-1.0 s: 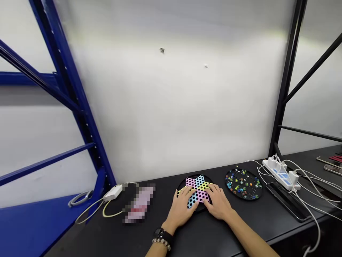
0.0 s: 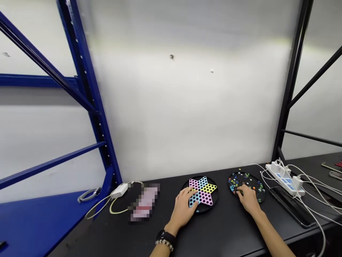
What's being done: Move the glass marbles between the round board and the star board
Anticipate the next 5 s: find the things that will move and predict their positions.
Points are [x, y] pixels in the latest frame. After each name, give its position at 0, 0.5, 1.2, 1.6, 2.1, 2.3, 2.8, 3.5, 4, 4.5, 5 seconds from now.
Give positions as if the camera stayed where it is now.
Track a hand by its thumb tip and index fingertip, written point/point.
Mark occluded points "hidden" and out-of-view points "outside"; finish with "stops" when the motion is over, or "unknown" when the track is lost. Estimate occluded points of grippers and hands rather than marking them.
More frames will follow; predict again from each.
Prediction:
handful of yellow glass marbles: hidden [248, 178] [242, 179] [239, 179] [236, 180] hidden hidden hidden hidden hidden [241, 177]
left hand: [195, 201]/[198, 192] [195, 201]/[197, 192] [196, 201]/[198, 195] [196, 201]/[197, 195] [196, 202]/[198, 195] [196, 202]/[198, 195] [196, 201]/[197, 194] [192, 195]/[195, 192] stops
right hand: [239, 191]/[236, 191] [247, 175]/[246, 174] [238, 172]/[237, 176] [232, 180]/[233, 183] [234, 172]/[233, 178] [233, 180]/[235, 184] [234, 181]/[235, 186] [241, 180]/[235, 184] [237, 188]/[234, 186] [236, 187]/[235, 189] [240, 172]/[239, 173]

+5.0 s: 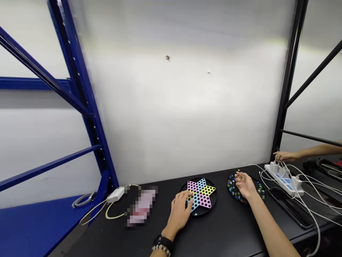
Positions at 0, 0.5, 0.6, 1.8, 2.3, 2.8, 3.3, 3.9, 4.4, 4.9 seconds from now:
handful of yellow glass marbles: [240, 178] hidden hidden hidden hidden hidden hidden [264, 182] hidden hidden
right hand: [238, 173]/[238, 174] [228, 186]/[229, 187] [228, 185]/[229, 187] [264, 180]/[261, 181] [253, 202]/[254, 201] [248, 197]/[250, 199] [245, 185]/[244, 188] [260, 170]/[256, 174] [257, 175]/[255, 177] [242, 172]/[242, 175]

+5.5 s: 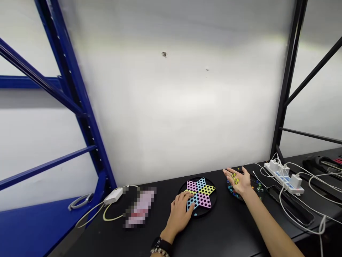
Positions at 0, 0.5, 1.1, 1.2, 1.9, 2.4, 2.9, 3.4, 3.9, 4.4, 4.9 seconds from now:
handful of yellow glass marbles: [236, 179] [244, 187] hidden hidden hidden [254, 191] [240, 193] [226, 195] [213, 197] stops
right hand: [240, 168]/[229, 167] [241, 170]/[239, 177] [258, 176]/[260, 185] [258, 178]/[259, 186] [250, 200]/[252, 199] [249, 177]/[248, 184] [204, 181]/[211, 192] [204, 194]/[205, 198] [237, 185]/[238, 181] [244, 186]/[241, 184] [239, 191]/[237, 191]

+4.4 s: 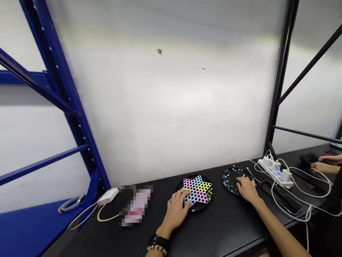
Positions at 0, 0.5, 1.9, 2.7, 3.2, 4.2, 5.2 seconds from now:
handful of red-orange glass marbles: hidden hidden hidden [240, 176] hidden hidden [198, 208]
right hand: [239, 182]/[236, 180] [234, 187]/[232, 186] [229, 177]/[231, 183] [236, 168]/[234, 174] [221, 177]/[223, 178] [182, 197]/[184, 206] [203, 199]/[202, 192]

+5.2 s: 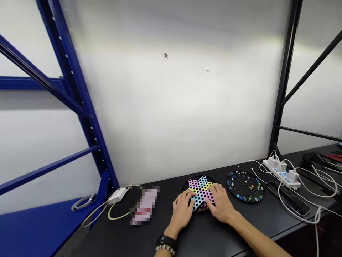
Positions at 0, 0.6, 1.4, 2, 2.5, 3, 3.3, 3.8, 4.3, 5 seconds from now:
right hand: [209, 199]/[208, 192] [245, 186]/[245, 185] [248, 190]/[247, 190] [242, 196]/[243, 196] [238, 193]/[237, 189] [237, 196]/[235, 191] [235, 197]/[237, 196] [231, 178]/[233, 177] [227, 170]/[231, 174] [226, 170]/[229, 176]

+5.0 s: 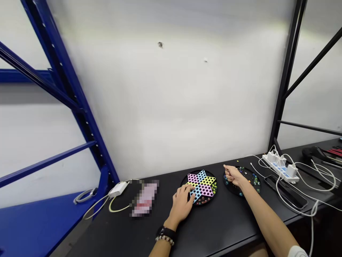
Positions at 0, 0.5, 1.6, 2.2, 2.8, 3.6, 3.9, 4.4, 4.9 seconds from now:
handful of dark blue glass marbles: hidden hidden hidden [253, 171] [243, 173] [230, 176] [220, 174] [216, 174] [213, 174]
right hand: [224, 164]/[227, 170] [222, 176]/[223, 176] [251, 174]/[252, 174] [248, 160]/[249, 166] [251, 186]/[254, 191] [235, 165]/[224, 165] [223, 162]/[216, 164] [201, 162]/[207, 169] [201, 173]/[201, 175]

